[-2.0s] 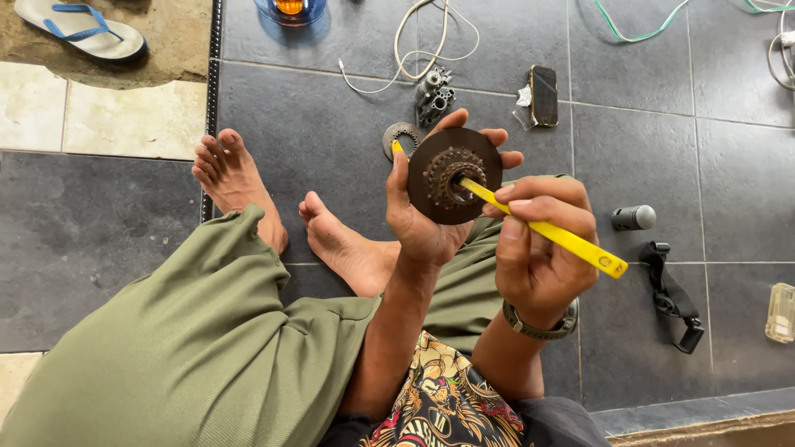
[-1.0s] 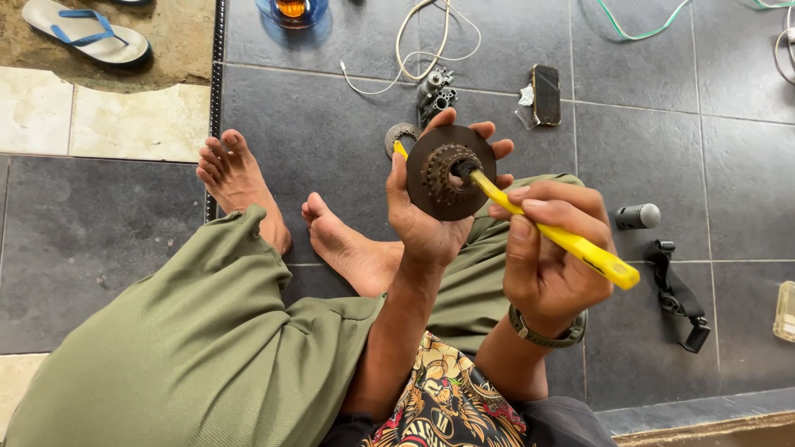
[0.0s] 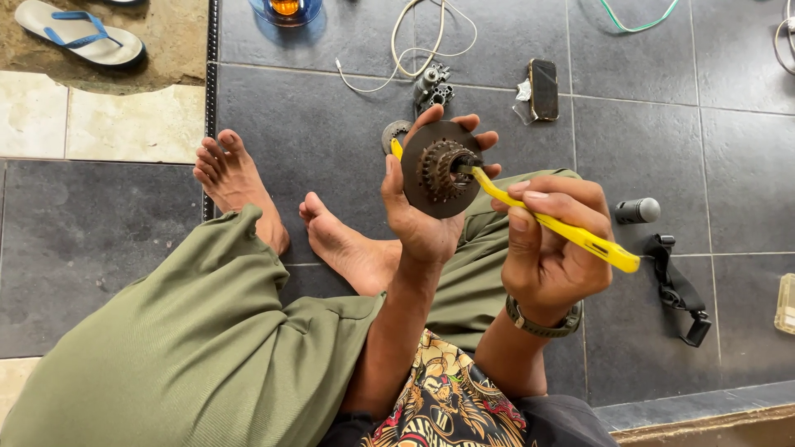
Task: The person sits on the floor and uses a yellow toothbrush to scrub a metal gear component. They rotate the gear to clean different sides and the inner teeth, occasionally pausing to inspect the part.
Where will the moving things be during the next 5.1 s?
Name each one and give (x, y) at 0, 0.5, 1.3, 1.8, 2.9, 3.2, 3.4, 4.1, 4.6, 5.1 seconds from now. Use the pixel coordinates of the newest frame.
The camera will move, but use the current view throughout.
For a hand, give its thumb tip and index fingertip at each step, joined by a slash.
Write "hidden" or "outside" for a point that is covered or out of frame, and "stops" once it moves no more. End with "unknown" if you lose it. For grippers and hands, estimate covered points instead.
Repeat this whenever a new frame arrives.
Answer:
rusty metal gear with round flange: (442, 169) (441, 168) (437, 166) (448, 169) (459, 174) stops
yellow toothbrush: (544, 217) (533, 211) (579, 234) (584, 231) (582, 240) (567, 231) (531, 208) (570, 226) (567, 224) (541, 209)
left hand: (390, 156)/(442, 112) (391, 159)/(438, 111) (383, 154)/(429, 112) (400, 145)/(451, 112) (411, 143)/(477, 117) (410, 149)/(470, 117) (418, 151)/(477, 122) (409, 141)/(477, 117) (406, 142)/(476, 120) (409, 141)/(485, 128)
right hand: (525, 211)/(536, 201) (510, 204)/(519, 193) (561, 227)/(578, 220) (576, 231)/(594, 223) (563, 227)/(585, 222) (547, 229)/(557, 219) (508, 199)/(511, 192) (549, 214)/(559, 211) (533, 218)/(547, 201) (518, 203)/(525, 192)

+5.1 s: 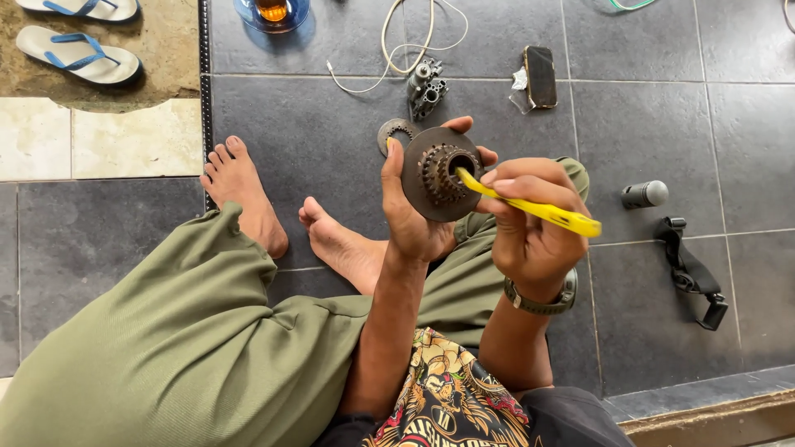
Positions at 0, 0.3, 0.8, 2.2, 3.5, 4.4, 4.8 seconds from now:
yellow toothbrush: (522, 204) (562, 228) (586, 231) (514, 212) (566, 228) (554, 232) (564, 228)
left hand: (391, 141)/(467, 123) (385, 142)/(465, 123) (398, 139)/(460, 116) (390, 140)/(472, 128) (400, 138)/(477, 125) (401, 139)/(484, 128) (406, 148)/(479, 124)
right hand: (497, 199)/(505, 187) (546, 223)/(562, 217) (577, 212)/(590, 220) (492, 201)/(496, 199) (547, 225)/(559, 216) (522, 233)/(541, 213) (544, 225)/(555, 215)

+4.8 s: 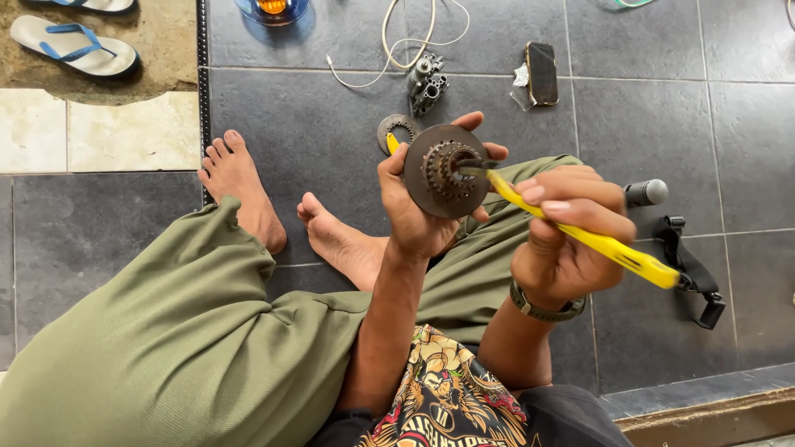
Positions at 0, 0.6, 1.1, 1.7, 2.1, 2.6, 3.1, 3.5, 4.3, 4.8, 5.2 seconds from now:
rusty metal gear with round flange: (447, 170) (448, 169) (451, 170) (453, 170) (449, 168) (447, 174) (420, 177) (412, 170) (382, 160) (388, 161) (387, 168)
yellow toothbrush: (564, 225) (571, 225) (595, 228) (527, 199) (532, 199) (534, 209) (522, 237) (505, 212) (460, 138) (463, 134) (432, 146)
left hand: (404, 143)/(479, 120) (406, 140)/(475, 115) (408, 137)/(479, 123) (411, 135)/(474, 116) (405, 130)/(470, 117) (396, 140)/(457, 112) (363, 147)/(435, 103) (370, 132)/(434, 115) (356, 129)/(400, 136) (368, 129)/(409, 140) (362, 135)/(405, 146)
right hand: (544, 221)/(555, 211) (554, 217)/(568, 212) (585, 218)/(599, 219) (511, 197)/(517, 188) (509, 192)/(515, 187) (512, 204)/(516, 195) (474, 215)/(496, 212) (466, 195)/(481, 189) (443, 135)/(450, 132) (448, 129)/(445, 126) (422, 142)/(419, 140)

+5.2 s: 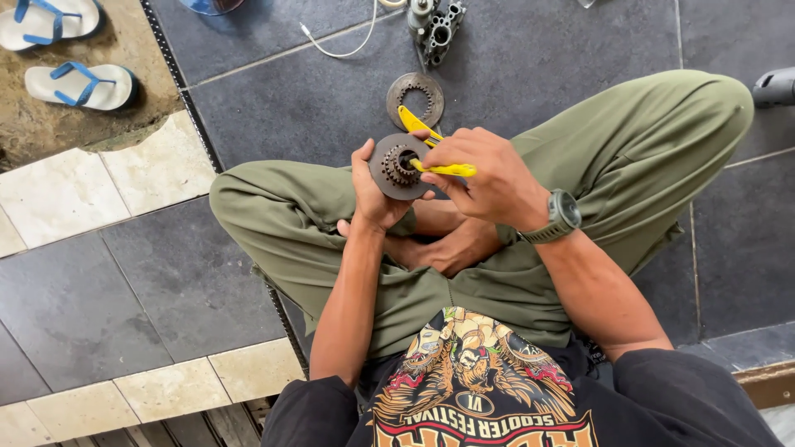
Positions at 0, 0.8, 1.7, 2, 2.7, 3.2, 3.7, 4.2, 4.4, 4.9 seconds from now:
rusty metal gear with round flange: (402, 166) (403, 157) (397, 151) (402, 151) (401, 150) (404, 151) (404, 150) (402, 149) (404, 148) (395, 150)
yellow toothbrush: (440, 169) (437, 154) (431, 153) (433, 152) (440, 145) (435, 149) (454, 128) (443, 138) (443, 136) (429, 144)
left hand: (363, 138)/(419, 128) (368, 126)/(419, 119) (361, 127)/(414, 112) (367, 125)/(417, 112) (367, 122)/(419, 113) (370, 123)/(422, 114) (373, 121)/(427, 113) (367, 120)/(424, 112) (370, 120)/(425, 111) (359, 125)/(412, 111)
right hand: (426, 169)/(421, 163) (421, 156)/(417, 151) (413, 153)/(410, 149) (414, 152)/(413, 147) (417, 153)/(415, 142) (416, 153)/(414, 142) (431, 138)/(429, 128) (422, 145)/(425, 137) (425, 145)/(425, 136) (419, 151)/(413, 149)

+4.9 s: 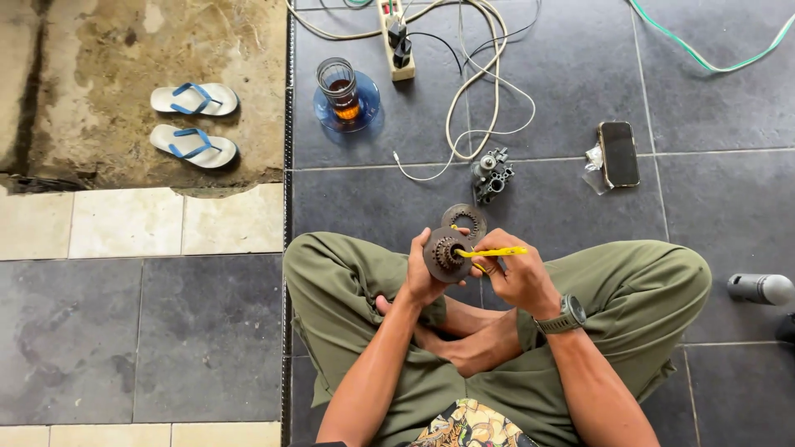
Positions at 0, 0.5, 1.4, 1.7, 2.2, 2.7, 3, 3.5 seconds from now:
rusty metal gear with round flange: (448, 255) (418, 250) (336, 374) (345, 398) (359, 406) (377, 425) (373, 422) (377, 428)
yellow toothbrush: (488, 252) (493, 251) outside outside outside outside outside outside
left hand: (427, 229)/(468, 229) (384, 229)/(431, 205) (272, 379)/(340, 300) (273, 405)/(348, 320) (294, 410)/(361, 333) (321, 434)/(384, 349) (315, 435)/(378, 343) (326, 444)/(379, 347)
right hand: (479, 255)/(475, 253) (467, 259)/(462, 253) outside/(424, 429) outside outside outside/(499, 430) outside/(499, 412) outside/(517, 422)

